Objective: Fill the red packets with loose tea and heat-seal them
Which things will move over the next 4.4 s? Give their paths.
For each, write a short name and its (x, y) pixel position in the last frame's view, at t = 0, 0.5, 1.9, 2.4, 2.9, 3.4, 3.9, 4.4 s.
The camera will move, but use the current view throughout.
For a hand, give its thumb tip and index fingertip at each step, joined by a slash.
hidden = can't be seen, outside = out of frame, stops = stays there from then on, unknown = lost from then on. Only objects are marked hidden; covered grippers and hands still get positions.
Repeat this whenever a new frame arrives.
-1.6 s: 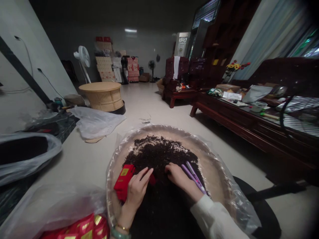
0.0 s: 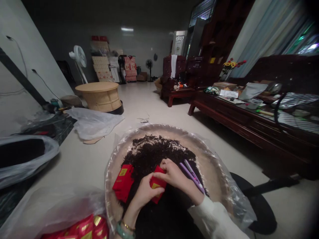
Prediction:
purple handheld heat sealer: (192, 176) (192, 176) (186, 171) (175, 182) (180, 171) (177, 187) (175, 177) (162, 179)
left hand: (163, 191)/(162, 177) (166, 195)/(163, 184) (160, 195)/(157, 185) (159, 189)/(162, 184) (160, 192)/(158, 188) (151, 186)/(155, 180) (151, 186)/(156, 181) (152, 188)/(157, 186)
right hand: (154, 173)/(164, 178) (161, 170)/(169, 178) (184, 176)/(178, 162) (176, 188)/(163, 175) (177, 178)/(174, 162) (177, 194)/(171, 186) (175, 179)/(171, 173) (159, 188)/(158, 167)

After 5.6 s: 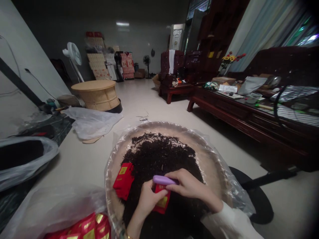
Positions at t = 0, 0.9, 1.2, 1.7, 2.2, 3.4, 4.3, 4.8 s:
red tea packet with gold label: (162, 199) (160, 193) (161, 196) (160, 195) (160, 194) (159, 192) (142, 179) hidden
purple handheld heat sealer: (167, 181) (170, 172) (168, 176) (170, 175) (170, 174) (183, 169) (194, 178) (194, 178)
pile of loose dark tea leaves: (163, 169) (163, 169) (163, 169) (163, 169) (163, 169) (163, 169) (163, 169) (162, 181)
left hand: (167, 191)/(165, 183) (168, 188)/(165, 184) (166, 183)/(165, 182) (156, 174)/(165, 182) stops
right hand: (166, 187)/(165, 187) (166, 177)/(163, 173) (163, 179)/(164, 183) (165, 178)/(164, 178) (165, 177)/(163, 175) (171, 162)/(170, 160) (154, 165)/(154, 173) (167, 182)/(165, 167)

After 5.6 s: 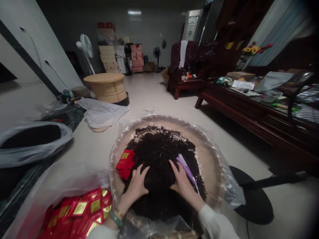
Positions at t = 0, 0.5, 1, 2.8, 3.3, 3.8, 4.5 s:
red tea packet with gold label: hidden hidden hidden hidden (128, 161) (127, 162) (161, 179)
pile of loose dark tea leaves: (159, 171) (159, 178) (161, 177) (158, 164) (161, 162) stops
left hand: (145, 191)/(149, 167) (145, 193)/(139, 166) (142, 212)/(132, 178) (156, 146)/(155, 141) (130, 158)/(129, 151) (128, 160)/(126, 163) (155, 178)/(157, 173)
right hand: (172, 185)/(169, 161) (173, 184)/(170, 166) (182, 195)/(186, 166) (163, 146)/(163, 144) (167, 167)/(164, 159) (171, 171)/(168, 166) (164, 171)/(161, 161)

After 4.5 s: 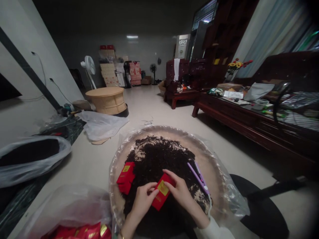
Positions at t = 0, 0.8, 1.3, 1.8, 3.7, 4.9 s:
red tea packet with gold label: (163, 191) (160, 206) (164, 208) (157, 212) (162, 195) (149, 186)
left hand: (158, 190)/(159, 185) (156, 193)/(158, 189) (159, 194)/(160, 190) (159, 192)/(163, 195) (156, 198)/(162, 186) (149, 187)/(148, 177)
right hand: (166, 182)/(162, 171) (161, 191)/(153, 181) (164, 189)/(160, 188) (164, 196)/(160, 200) (161, 189)/(154, 203) (163, 178)/(161, 162)

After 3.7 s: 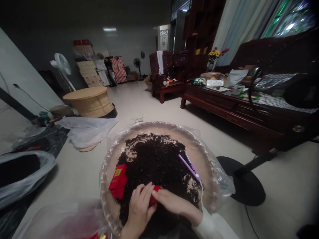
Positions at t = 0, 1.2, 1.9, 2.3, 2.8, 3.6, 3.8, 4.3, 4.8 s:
red tea packet with gold label: (155, 195) (141, 188) (146, 182) (145, 183) (143, 187) (145, 185) (144, 186) (146, 188) (145, 190)
left hand: (150, 199)/(154, 185) (142, 189)/(140, 179) (146, 184)/(145, 173) (146, 184)/(143, 174) (144, 186)/(140, 176) (146, 186)/(143, 175) (145, 187)/(142, 175) (147, 189)/(144, 177) (144, 191)/(142, 178)
right hand: (152, 190)/(148, 204) (156, 176)/(152, 161) (154, 177)/(148, 174) (149, 181)/(141, 167) (166, 192)/(163, 166) (152, 182)/(144, 172) (152, 181)/(146, 170) (147, 188)/(143, 178) (167, 165)/(166, 160)

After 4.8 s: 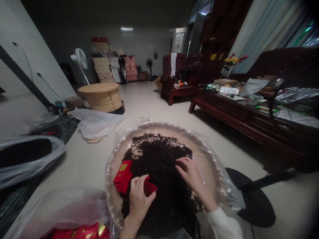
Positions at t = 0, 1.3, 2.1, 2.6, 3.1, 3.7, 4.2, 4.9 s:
red tea packet with gold label: (150, 188) (150, 187) (152, 185) (154, 193) (158, 199) (158, 197) (157, 197) (160, 201)
left hand: (149, 188)/(148, 176) (150, 186)/(149, 175) (152, 185)/(149, 173) (161, 204)/(159, 187) (165, 206)/(163, 198) (162, 205)/(161, 194) (162, 200)/(159, 189) (166, 203)/(162, 193)
right hand: (174, 167)/(173, 162) (159, 173)/(156, 168) (160, 177)/(158, 171) (159, 180)/(157, 182) (159, 200)/(160, 200) (166, 181)/(165, 180) (157, 187)/(158, 185) (154, 186)/(158, 182)

